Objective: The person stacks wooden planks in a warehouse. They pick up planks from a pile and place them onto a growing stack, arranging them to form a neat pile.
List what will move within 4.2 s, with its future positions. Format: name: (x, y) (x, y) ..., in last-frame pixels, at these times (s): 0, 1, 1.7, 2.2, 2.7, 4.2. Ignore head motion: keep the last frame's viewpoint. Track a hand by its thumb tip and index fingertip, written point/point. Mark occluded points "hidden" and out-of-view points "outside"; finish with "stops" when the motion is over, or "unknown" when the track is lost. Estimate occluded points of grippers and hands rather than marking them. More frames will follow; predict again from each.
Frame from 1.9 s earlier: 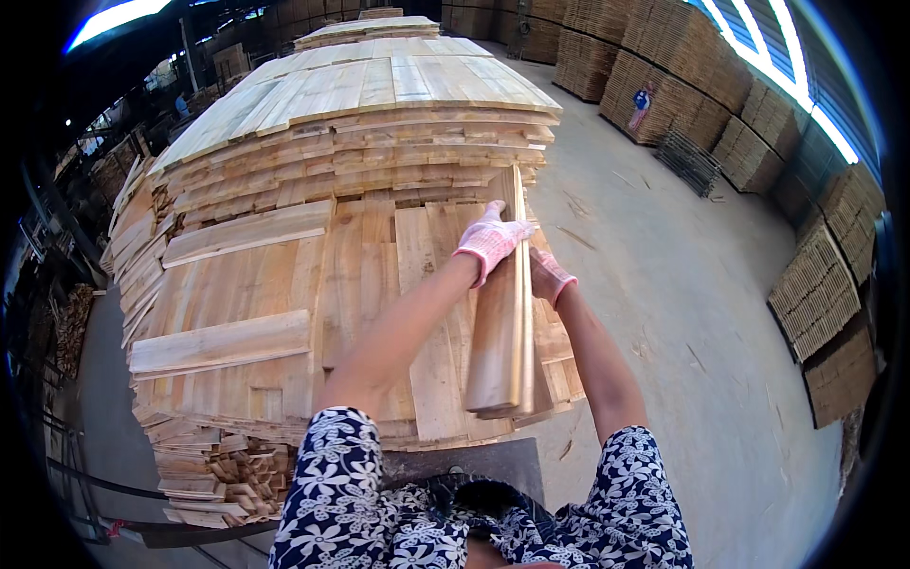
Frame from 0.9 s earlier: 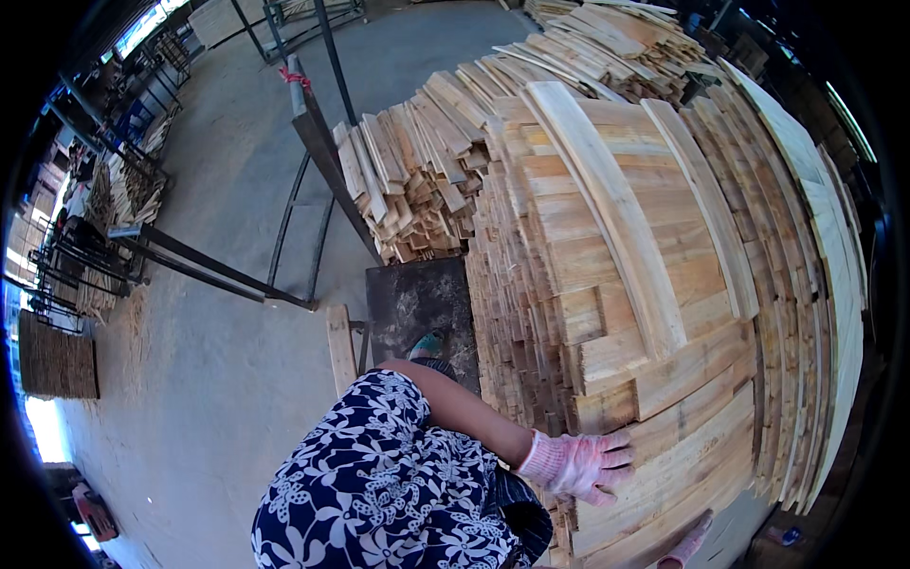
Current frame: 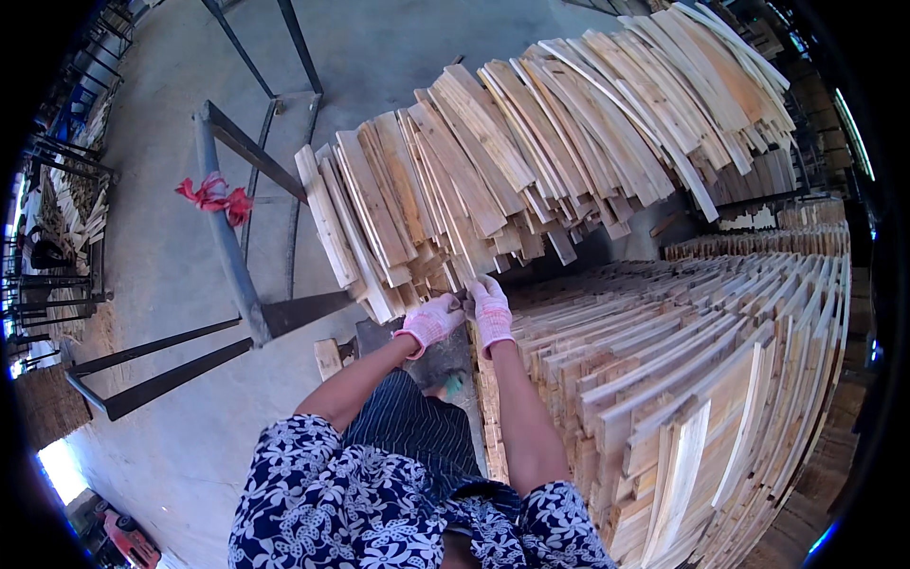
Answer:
bundle of tan wooden planks: (462, 156) (465, 149) (443, 173) (431, 180) (428, 190) (707, 349)
left hand: (464, 315)/(454, 306) (502, 154)/(462, 141) (472, 209)/(444, 177) (423, 207)/(386, 197) (422, 213)/(396, 219) (713, 362)/(700, 239)
right hand: (471, 287)/(472, 278) (489, 217)/(499, 236) (519, 219)/(525, 203) (463, 228)/(473, 209) (470, 206)/(456, 219) (714, 343)/(686, 302)

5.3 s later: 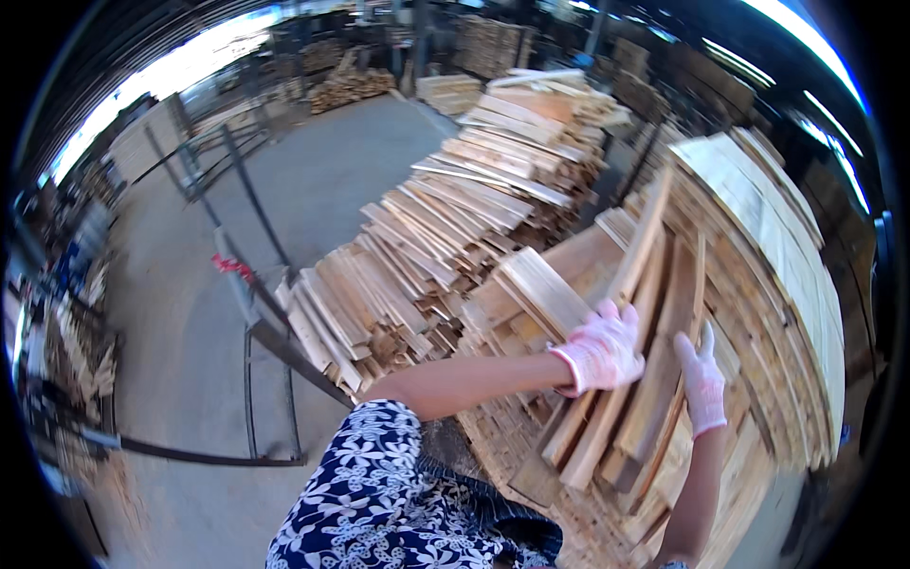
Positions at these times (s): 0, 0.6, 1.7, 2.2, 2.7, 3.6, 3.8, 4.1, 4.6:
bundle of tan wooden planks: (633, 349) (621, 361) (607, 348) (600, 342) (602, 341) (581, 345) (574, 352) (587, 360) (575, 330)
brownish wooden plank: hidden (690, 423) (734, 550) (724, 560) stops
light wooden plank: hidden hidden (667, 424) (667, 424) (667, 424) (653, 414) (633, 383) (677, 396) (635, 355)
left hand: (635, 361)/(619, 310) (601, 342)/(593, 302) (588, 325)/(576, 301) (596, 331)/(573, 292) (596, 331)/(575, 292) (576, 330)/(572, 303) (592, 356)/(569, 299) (611, 374)/(608, 297) (572, 319)/(585, 263)
right hand: (671, 343)/(701, 324) (684, 377)/(704, 357) (725, 549)/(752, 537) (729, 542)/(744, 533) (737, 532)/(744, 525) (654, 373)/(675, 366) (619, 349)/(647, 331) (675, 347)/(696, 335) (622, 325)/(661, 310)

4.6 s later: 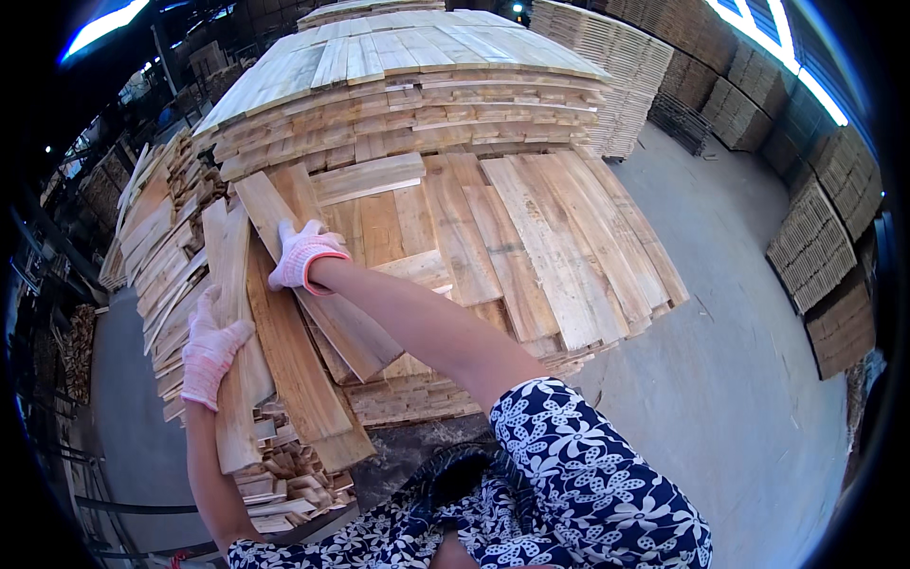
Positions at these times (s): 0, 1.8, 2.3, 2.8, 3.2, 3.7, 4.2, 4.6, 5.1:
brownish wooden plank: (643, 225) (643, 225) (643, 225) (643, 225) (640, 242) (635, 237) (629, 236) (650, 228) hidden
light wooden plank: (313, 277) (523, 170) stops
few pale wooden planks: hidden (386, 243) (303, 331) (496, 455) (583, 384) (587, 376) (594, 336) (607, 344) (570, 276)
left hand: (248, 329)/(216, 289) (385, 254)/(339, 229) (398, 398)/(290, 365) (518, 459)/(493, 447) (575, 375)/(564, 365) (582, 364)/(576, 351) (582, 339)/(568, 329) (604, 334)/(598, 317) (634, 289)/(612, 260)
right hand: (272, 284)/(294, 228) (540, 189)/(501, 164) (586, 186)/(578, 149) (583, 183)/(576, 146) (615, 205)/(615, 196) (614, 206)/(615, 195) (604, 201)/(609, 194) (640, 290)/(606, 260) (628, 276)/(607, 244)

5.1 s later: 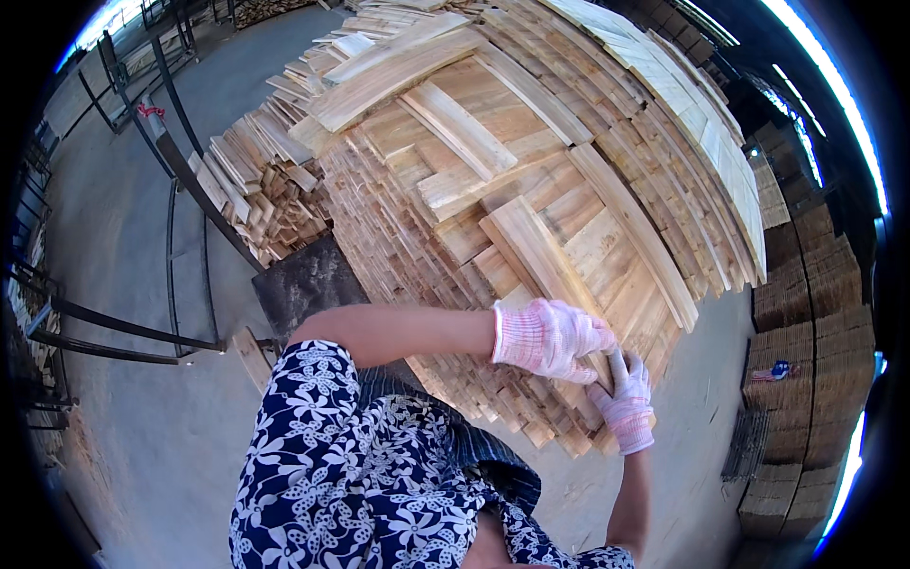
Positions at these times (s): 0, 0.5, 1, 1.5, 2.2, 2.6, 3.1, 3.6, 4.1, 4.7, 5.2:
bundle of tan wooden planks: (387, 78) (387, 78) (395, 87) (393, 106) (382, 94) (459, 72) (406, 64) stops
few pale wooden planks: (562, 292) (560, 290) (546, 258) stops
wooden plank with bark edge: hidden hidden (351, 92) (351, 92) (361, 133) (459, 106) (449, 128) (433, 120) (438, 124) (447, 104) (445, 87)
left hand: (584, 377)/(601, 342) (513, 273)/(554, 233) (415, 68)/(394, 48) (397, 65)/(391, 51) (405, 96)/(410, 54) (468, 61)/(471, 33) (455, 83)/(469, 57) (493, 101)/(481, 97) (496, 104)/(481, 102) (489, 80)/(485, 88) (479, 62)/(474, 79)
right hand: (593, 389)/(614, 345) (583, 377)/(599, 333) (482, 183)/(500, 143) (448, 162)/(467, 132) (457, 71)/(446, 73) (515, 88)/(511, 91) (525, 118)/(527, 127) (537, 111)/(534, 113) (709, 289)/(700, 289) (614, 298)/(628, 286) (496, 115)/(502, 109)

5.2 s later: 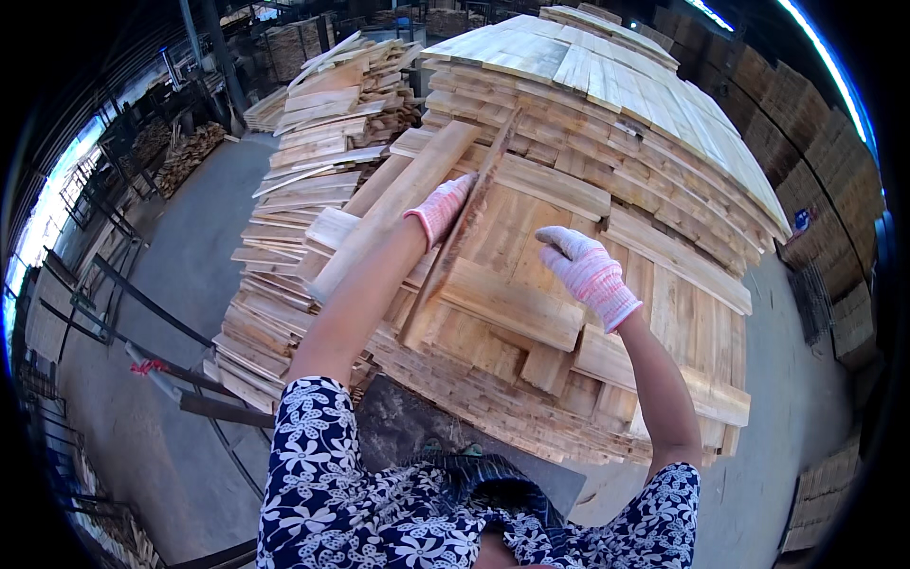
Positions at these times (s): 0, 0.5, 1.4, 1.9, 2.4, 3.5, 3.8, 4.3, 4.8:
bundle of tan wooden planks: (395, 202) (393, 213) (375, 196) (351, 198) (366, 184) (354, 195) (354, 195) hidden hidden
wooden plank with bark edge: (461, 228) (472, 248) (477, 250) (437, 238) (386, 217) (386, 217) hidden hidden hidden
left hand: (477, 179)/(478, 197) (411, 222)/(397, 181) (391, 198)/(372, 163) (380, 176)/(372, 167) (349, 170)/(341, 158) (380, 338)/(373, 300) (298, 379)/(303, 383) (264, 389)/(259, 402) (272, 407)/(280, 421)
right hand: (543, 250)/(539, 235) (545, 257)/(544, 243) (459, 223)/(487, 197) (452, 208)/(474, 193) (477, 328)/(483, 279) (473, 373)/(473, 320) (306, 383)/(303, 368) (277, 379)/(276, 362) (275, 381)/(267, 359)

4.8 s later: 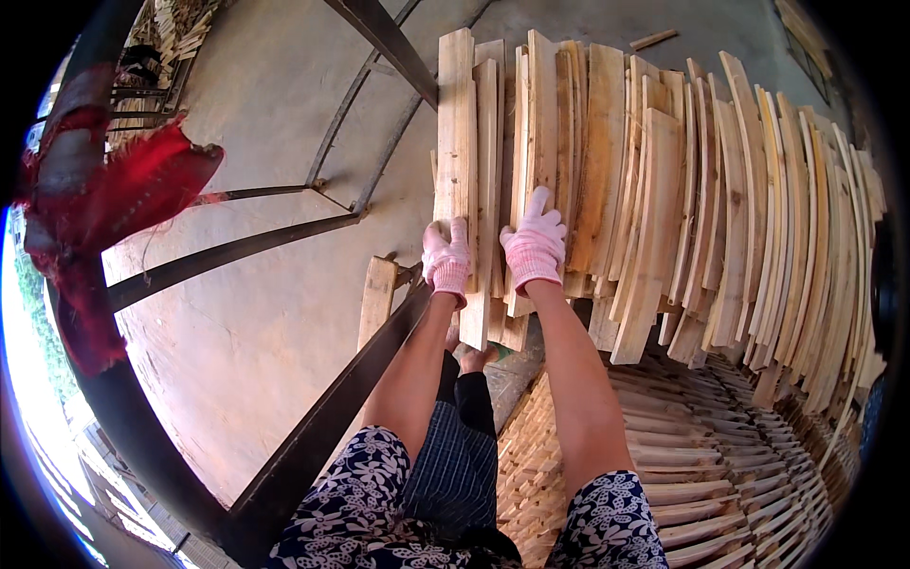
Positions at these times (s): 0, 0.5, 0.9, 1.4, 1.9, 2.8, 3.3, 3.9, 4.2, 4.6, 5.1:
bundle of pale wooden planks: (495, 171) (500, 192) (476, 190) (486, 197) (502, 244) (499, 275) (502, 253) (504, 267) (495, 264) stops
narrow pale wooden plank: hidden hidden hidden hidden (419, 193) (419, 193) (419, 193) (419, 193) (434, 181) (426, 186) hidden
left hand: (455, 221)/(436, 228) (451, 218)/(438, 224) (446, 237)/(442, 239) (466, 249)/(448, 248) (489, 319)/(464, 307) (489, 323)/(459, 303) (519, 308)/(469, 282) (405, 271)/(391, 261) (433, 215)/(411, 201) (426, 207)/(413, 204) (318, 456)/(310, 455)
right hand: (508, 230)/(548, 191) (535, 266)/(574, 219) (477, 276)/(526, 246) (500, 284)/(508, 265) (532, 339)/(521, 327) (551, 337)/(531, 329) (554, 311)/(535, 307) (554, 314)/(537, 309) (545, 318)/(532, 313) stops

